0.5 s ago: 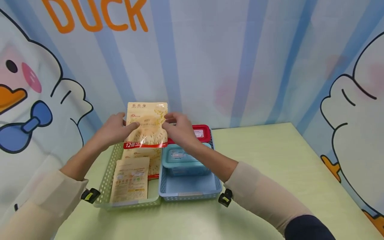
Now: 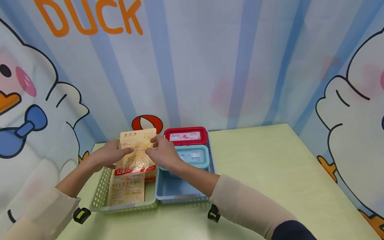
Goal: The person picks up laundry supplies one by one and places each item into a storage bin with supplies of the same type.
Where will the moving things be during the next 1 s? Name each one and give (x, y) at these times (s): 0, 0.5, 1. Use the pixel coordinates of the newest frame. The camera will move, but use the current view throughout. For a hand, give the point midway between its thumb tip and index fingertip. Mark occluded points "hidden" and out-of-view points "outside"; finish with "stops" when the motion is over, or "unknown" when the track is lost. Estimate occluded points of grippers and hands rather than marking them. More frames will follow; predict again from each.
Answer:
yellow packet with red stripe: (136, 152) (133, 168) hidden
left hand: (133, 144) (131, 154) unknown
right hand: (151, 144) (145, 161) unknown

